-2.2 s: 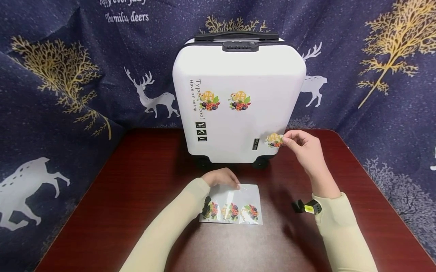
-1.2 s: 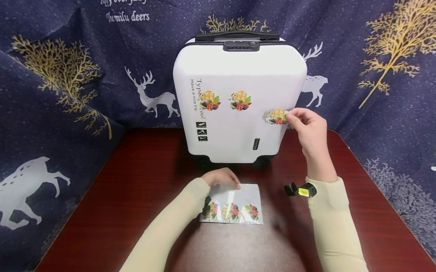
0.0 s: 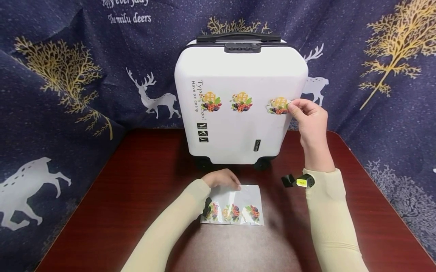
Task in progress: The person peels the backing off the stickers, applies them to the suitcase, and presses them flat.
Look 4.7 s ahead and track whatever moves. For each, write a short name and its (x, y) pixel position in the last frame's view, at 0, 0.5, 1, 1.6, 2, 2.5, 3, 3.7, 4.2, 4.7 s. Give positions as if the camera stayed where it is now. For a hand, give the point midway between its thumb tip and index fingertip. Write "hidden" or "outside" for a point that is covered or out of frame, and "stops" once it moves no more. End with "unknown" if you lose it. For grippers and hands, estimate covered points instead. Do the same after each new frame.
right hand: (290, 103) (290, 101) (290, 100) (290, 98) (289, 98) (290, 101) (287, 116) (281, 131) (278, 146) (273, 157)

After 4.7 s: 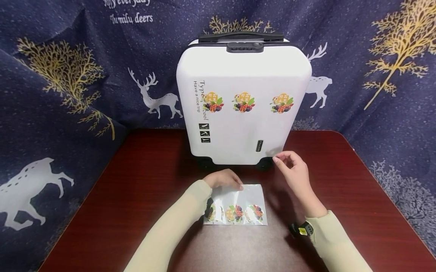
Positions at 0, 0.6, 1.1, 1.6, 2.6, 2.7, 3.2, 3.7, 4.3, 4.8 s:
white sticker backing sheet: (236, 205) (236, 205) (237, 204) (237, 204) (246, 181) (248, 178) (250, 164) (248, 158) (245, 167) (242, 175)
fruit sticker: (255, 213) (255, 213) (256, 212) (258, 209) (264, 179) (265, 175) (263, 158) (259, 150) (246, 155) (239, 162)
left hand: (242, 189) (242, 189) (242, 188) (242, 186) (235, 167) (235, 165) (234, 157) (231, 160) (226, 158) (229, 164)
right hand: (276, 158) (272, 171) (271, 175) (275, 174) (281, 173) (280, 172) (269, 170) (267, 157) (259, 155) (252, 160)

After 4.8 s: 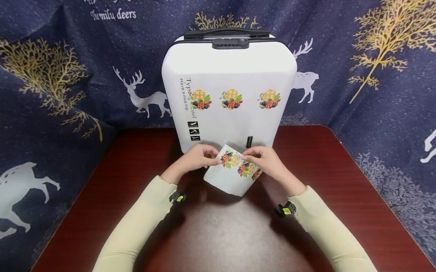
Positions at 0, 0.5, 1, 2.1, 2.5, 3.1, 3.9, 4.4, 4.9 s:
white sticker backing sheet: (232, 172) (233, 169) (230, 171) (228, 187) (227, 189) stops
fruit sticker: (230, 159) (223, 157) (216, 158) (211, 176) (209, 179) (207, 182) stops
left hand: (220, 162) (213, 159) (206, 161) (201, 184) (199, 187) (198, 188) (200, 180) stops
right hand: (242, 157) (250, 163) (257, 167) (253, 173) (250, 175) (247, 179) (247, 179) (247, 179) (248, 176)

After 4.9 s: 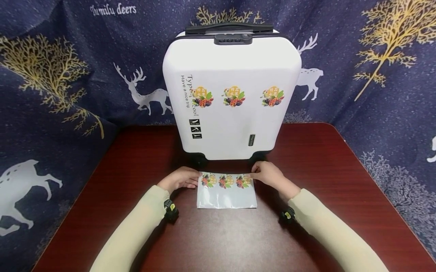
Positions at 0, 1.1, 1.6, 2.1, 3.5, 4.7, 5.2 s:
right hand: (250, 174) (216, 176) (207, 176) (206, 176) (206, 177) stops

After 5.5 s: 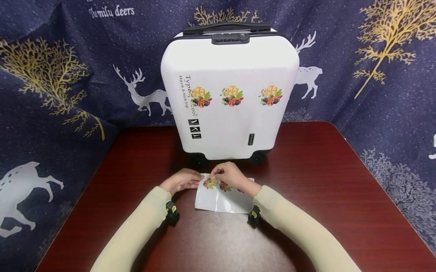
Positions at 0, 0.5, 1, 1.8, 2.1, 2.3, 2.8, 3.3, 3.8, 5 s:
fruit sticker: (211, 183) (211, 184) (213, 184) (216, 184) (216, 183) (218, 182) (217, 176) (214, 168) (209, 163) (206, 143)
right hand: (210, 178) (212, 179) (215, 179) (217, 179) (219, 178) (219, 177) (220, 173) (218, 166) (214, 160) (213, 143)

